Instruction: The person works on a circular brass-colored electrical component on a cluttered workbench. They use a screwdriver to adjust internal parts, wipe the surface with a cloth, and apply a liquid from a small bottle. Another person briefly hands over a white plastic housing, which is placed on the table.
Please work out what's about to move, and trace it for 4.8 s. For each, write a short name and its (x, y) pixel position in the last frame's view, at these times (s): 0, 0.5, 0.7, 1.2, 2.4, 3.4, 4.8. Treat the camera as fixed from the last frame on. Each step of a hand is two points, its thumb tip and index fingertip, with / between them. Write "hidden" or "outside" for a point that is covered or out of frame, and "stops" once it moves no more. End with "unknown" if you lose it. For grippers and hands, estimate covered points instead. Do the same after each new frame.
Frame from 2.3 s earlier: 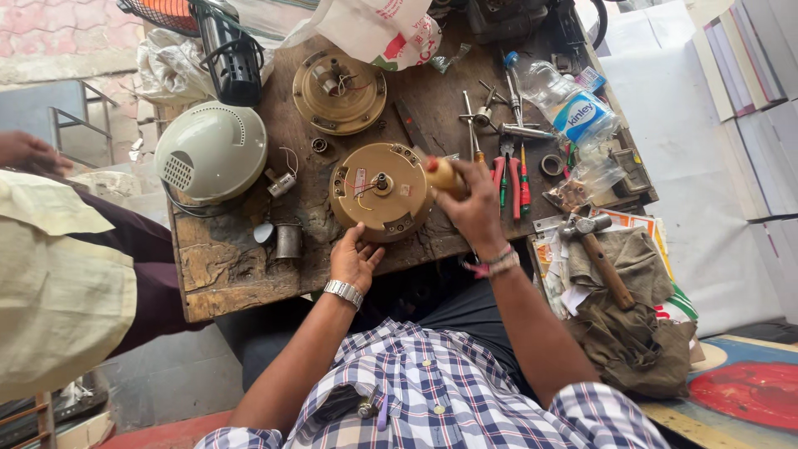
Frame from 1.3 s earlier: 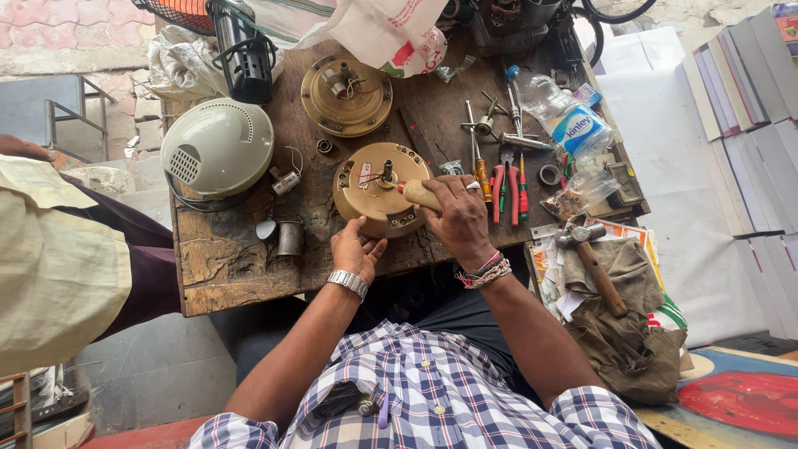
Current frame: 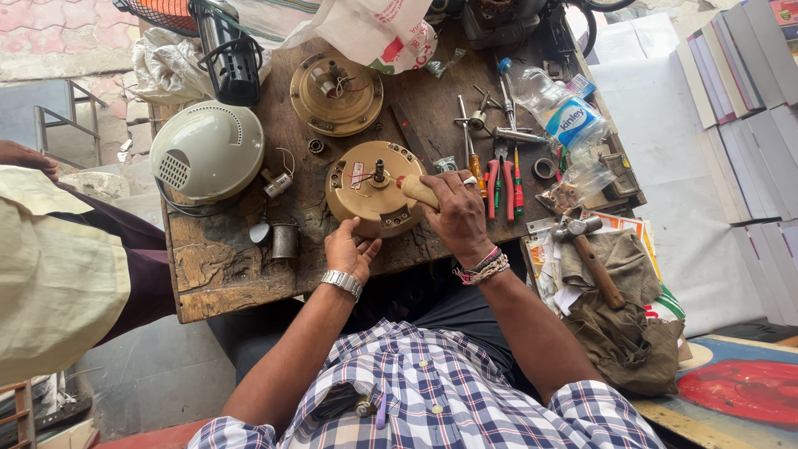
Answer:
small oil bottle with red cap: (419, 190) (417, 195) (416, 196) (464, 168) (451, 134) stops
left hand: (354, 217)/(360, 220) (354, 216)/(360, 220) (353, 217)/(359, 220) (330, 206)/(318, 205) (378, 234)/(336, 180) (376, 238)/(337, 177) (388, 234)/(334, 188)
right hand: (421, 206)/(425, 177) (418, 210)/(422, 181) (416, 212)/(420, 183) (462, 177)/(475, 162) (368, 225)/(386, 173) (373, 216)/(384, 174) (491, 209)/(437, 202)

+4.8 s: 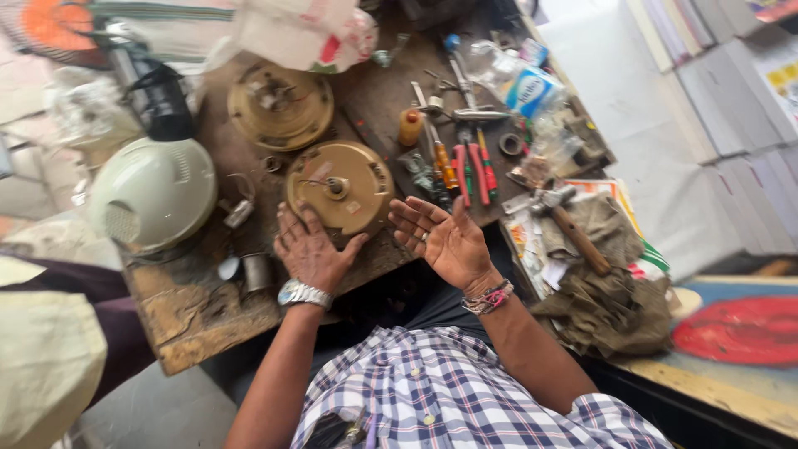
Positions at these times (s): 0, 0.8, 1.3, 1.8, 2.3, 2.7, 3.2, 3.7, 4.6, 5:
olive-brown cloth rag: (611, 312) (585, 314) (641, 310) (379, 250) (389, 169) (345, 210) (341, 216) (373, 185) (381, 195) (358, 264)
left hand: (366, 239)/(301, 202) (348, 247)/(289, 202) (396, 294)/(369, 241) (377, 250)/(393, 247) (361, 246)/(310, 203) (347, 237)/(310, 192) (336, 248)/(293, 196) (335, 239)/(293, 192) (329, 227)/(305, 204) (341, 258)/(361, 250)
right hand: (463, 200)/(408, 201) (592, 318)/(640, 268) (650, 343)/(686, 298) (387, 300)/(383, 277) (405, 191)/(393, 154) (357, 257)/(345, 246) (366, 237)/(349, 219) (365, 229)/(363, 206) (398, 210)/(383, 178) (367, 304)/(354, 282)

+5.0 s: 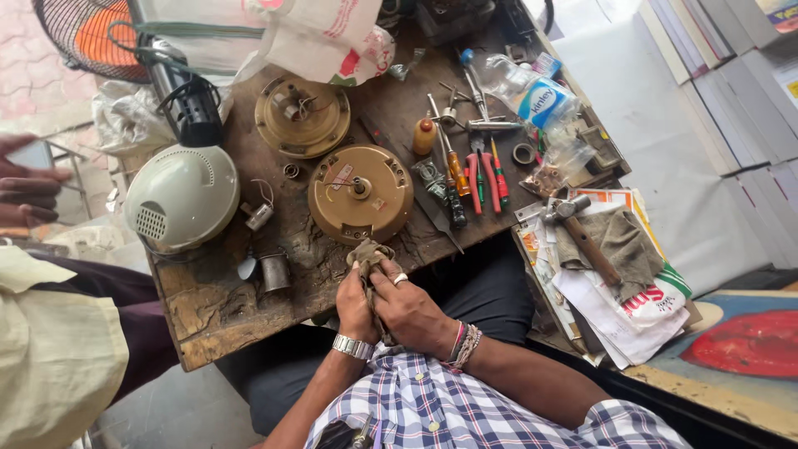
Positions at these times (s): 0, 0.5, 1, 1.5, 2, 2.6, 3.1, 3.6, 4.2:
olive-brown cloth rag: (372, 268) (594, 240) (642, 279) stops
left hand: (356, 262)/(375, 256) (387, 222)/(385, 213) (366, 178)/(355, 173) (384, 164)/(357, 182) (371, 178)/(359, 175) (368, 172)/(358, 177) (346, 173)/(361, 156) (289, 273)/(262, 269) (365, 286)/(357, 296)
right hand: (379, 307)/(367, 285) (605, 263)/(615, 256) (524, 291)/(532, 261) (449, 325)/(447, 294) (448, 325)/(446, 297) (442, 330)/(438, 302) (434, 339)/(430, 310) (393, 312)/(391, 274) (438, 224)/(447, 194)

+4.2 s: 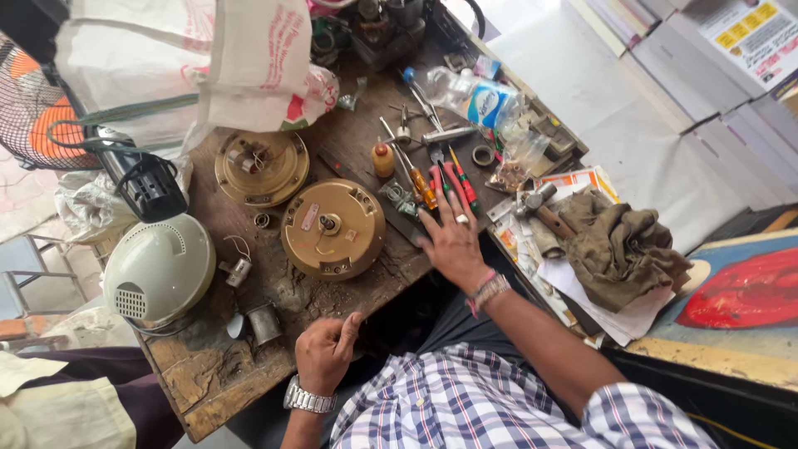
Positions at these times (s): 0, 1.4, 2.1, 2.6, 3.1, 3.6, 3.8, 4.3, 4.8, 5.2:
long flat metal file: (380, 203) (380, 203) (380, 203) (384, 208) (382, 180) stops
red-handled pliers: (448, 182) (464, 171) stops
red and green screwdriver: (465, 183) (486, 170) stops
left hand: (357, 317)/(353, 327) (336, 215)/(318, 221) (342, 210)/(321, 228) (338, 217)/(317, 232) (341, 214)/(315, 239) (332, 222)/(320, 226) (339, 222)/(340, 214) (300, 277)/(292, 265) (148, 318)/(127, 325) (155, 317)/(118, 309)
right hand: (418, 240)/(419, 209) (427, 327)/(405, 312) (425, 306)/(415, 295) (401, 236)/(400, 216) (413, 218)/(408, 202) (389, 246)/(387, 230) (393, 240)/(391, 225) (397, 239)/(396, 226) (403, 235)/(401, 223) (404, 233)/(403, 223)

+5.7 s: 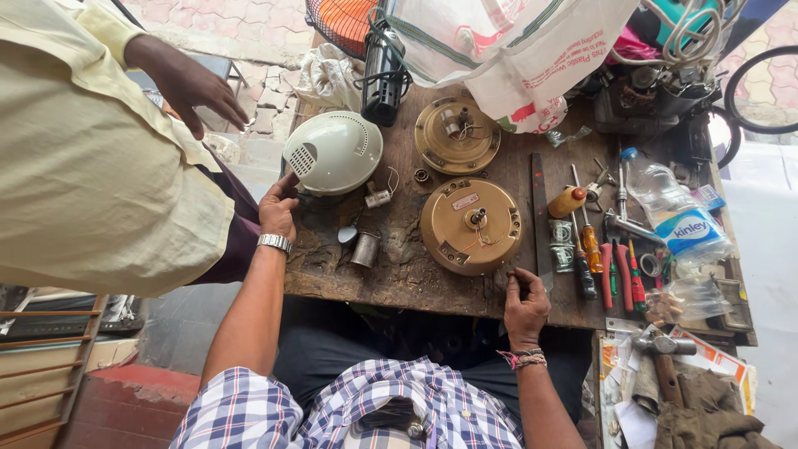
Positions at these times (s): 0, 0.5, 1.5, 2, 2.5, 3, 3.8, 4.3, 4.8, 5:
left hand: (301, 194)/(297, 160) (302, 187)/(296, 157) (377, 152)/(332, 107) (282, 170)/(255, 162) (298, 185)/(297, 164) (304, 193)/(301, 164) (352, 216)/(396, 229) (464, 235)/(477, 209) (478, 216)/(468, 209) (477, 215)/(466, 207)

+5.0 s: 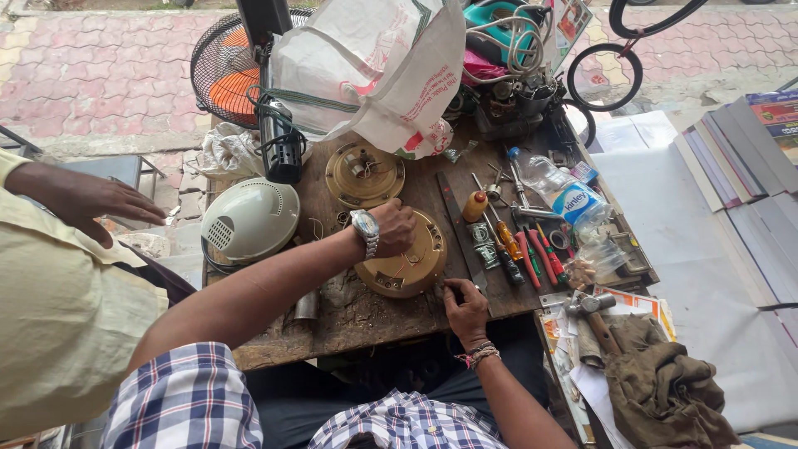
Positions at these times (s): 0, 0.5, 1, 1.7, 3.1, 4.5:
left hand: (405, 240)/(393, 235) (426, 230)/(389, 241) (403, 241)/(391, 240) (405, 240)/(388, 242) (411, 234)/(404, 238) (406, 240)/(379, 250)

